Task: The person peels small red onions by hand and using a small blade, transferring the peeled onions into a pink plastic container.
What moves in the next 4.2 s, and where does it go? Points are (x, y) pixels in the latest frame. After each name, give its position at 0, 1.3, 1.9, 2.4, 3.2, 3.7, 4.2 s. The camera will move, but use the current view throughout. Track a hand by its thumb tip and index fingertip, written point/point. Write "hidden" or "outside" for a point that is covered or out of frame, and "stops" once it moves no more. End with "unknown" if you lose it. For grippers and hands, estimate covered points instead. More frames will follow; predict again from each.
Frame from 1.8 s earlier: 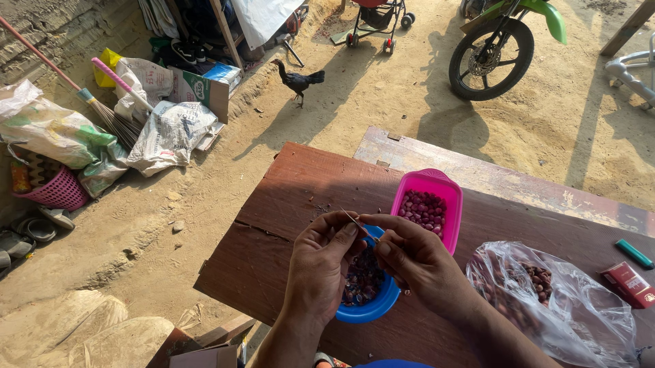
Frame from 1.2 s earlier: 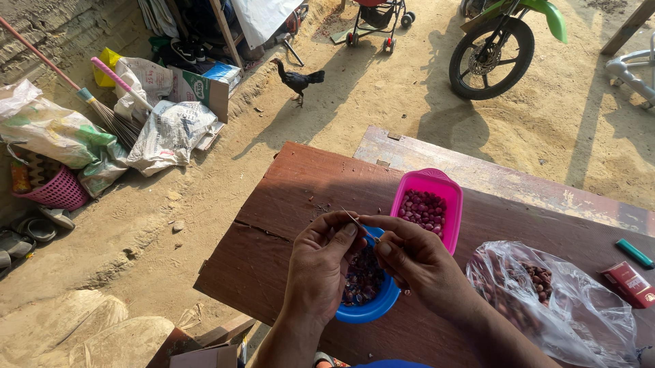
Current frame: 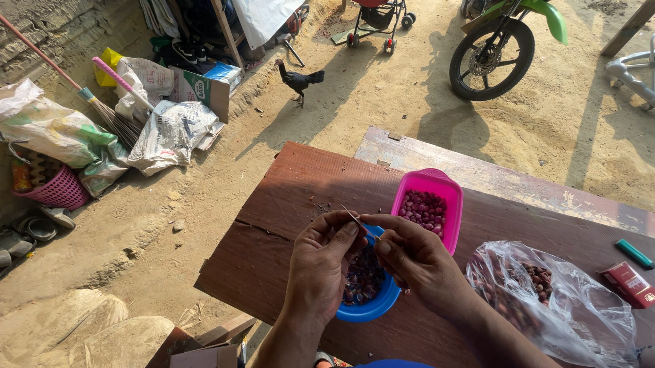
small paring knife: (372, 236) (381, 225) (378, 232) (378, 228) (373, 238) (377, 237) (379, 229)
right hand: (381, 241)/(361, 220) (390, 231)/(373, 214) (386, 236)/(364, 220) (389, 234)/(368, 218) (384, 241)/(364, 215) (383, 242)/(362, 221) (388, 234)/(367, 217)

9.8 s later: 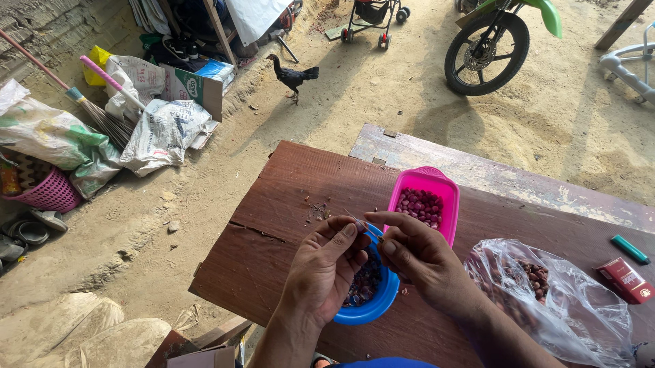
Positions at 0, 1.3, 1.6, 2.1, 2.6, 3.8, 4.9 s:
small paring knife: (378, 237) (421, 247) (402, 264) (382, 258) (387, 256) (391, 256) (381, 250)
clear plastic bag of onions: (547, 300) (547, 300) (381, 246) (370, 237) (359, 245) (549, 297) (549, 297)
left hand: (348, 227)/(352, 222) (295, 239)/(290, 236) (360, 239)/(366, 234) (328, 261)/(328, 251) (361, 255)/(360, 241) (356, 237)/(361, 232) (373, 245)/(372, 238)
right hand: (388, 242)/(369, 220) (417, 247)/(415, 239) (398, 270)/(406, 251) (374, 260)/(374, 244) (378, 264)/(388, 245) (376, 266)/(380, 240) (390, 261)/(380, 234)

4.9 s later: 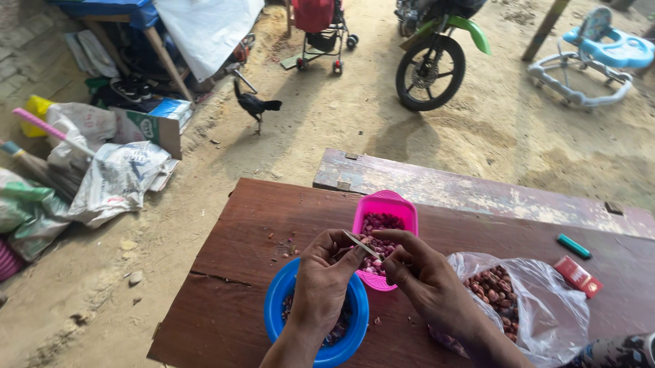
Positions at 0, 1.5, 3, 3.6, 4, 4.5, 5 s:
small paring knife: (372, 252) (369, 216) (355, 232) (360, 222) (360, 227) (372, 214) (366, 223)
small red onion: (359, 245) (366, 232) (341, 222) (351, 224) (348, 226) (336, 220) (337, 222)
left hand: (364, 247)/(364, 241) (369, 241)/(367, 237) (334, 224)/(336, 219) (347, 225)/(346, 217) (343, 226)/(344, 211) (324, 221)/(335, 214) (332, 226)/(337, 212)
right hand: (382, 263)/(372, 236) (380, 225)/(364, 214) (366, 247)/(349, 220) (374, 229)/(358, 219) (377, 231)/(358, 224) (387, 225)/(371, 216) (379, 228)/(366, 223)

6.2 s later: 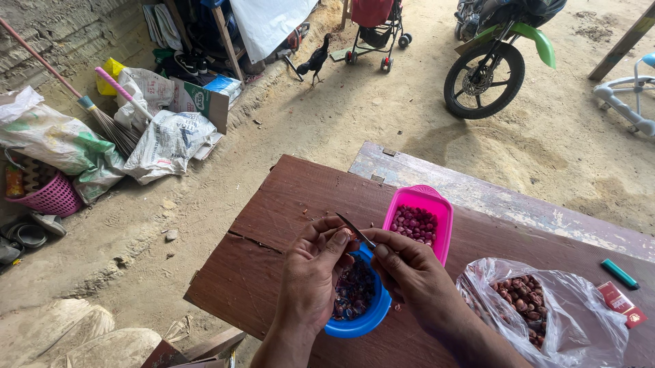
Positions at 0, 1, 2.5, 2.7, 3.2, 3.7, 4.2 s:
small paring knife: (366, 240) (363, 240) (398, 219) (394, 221) (372, 238) (355, 248) (356, 252)
small red onion: (347, 234) (352, 237) (362, 252) (349, 262) (350, 243) (339, 244) (342, 242)
left hand: (342, 234)/(344, 224) (345, 237)/(349, 227) (351, 248)/(353, 240) (345, 265)/(351, 247) (345, 241)/(353, 254) (342, 242)/(345, 252) (344, 243)/(337, 248)
right hand: (378, 248)/(357, 236) (377, 250)/(356, 230) (380, 246)/(376, 251) (378, 248)/(372, 249) (382, 249)/(366, 229) (369, 258)/(351, 238) (367, 253)/(347, 241)

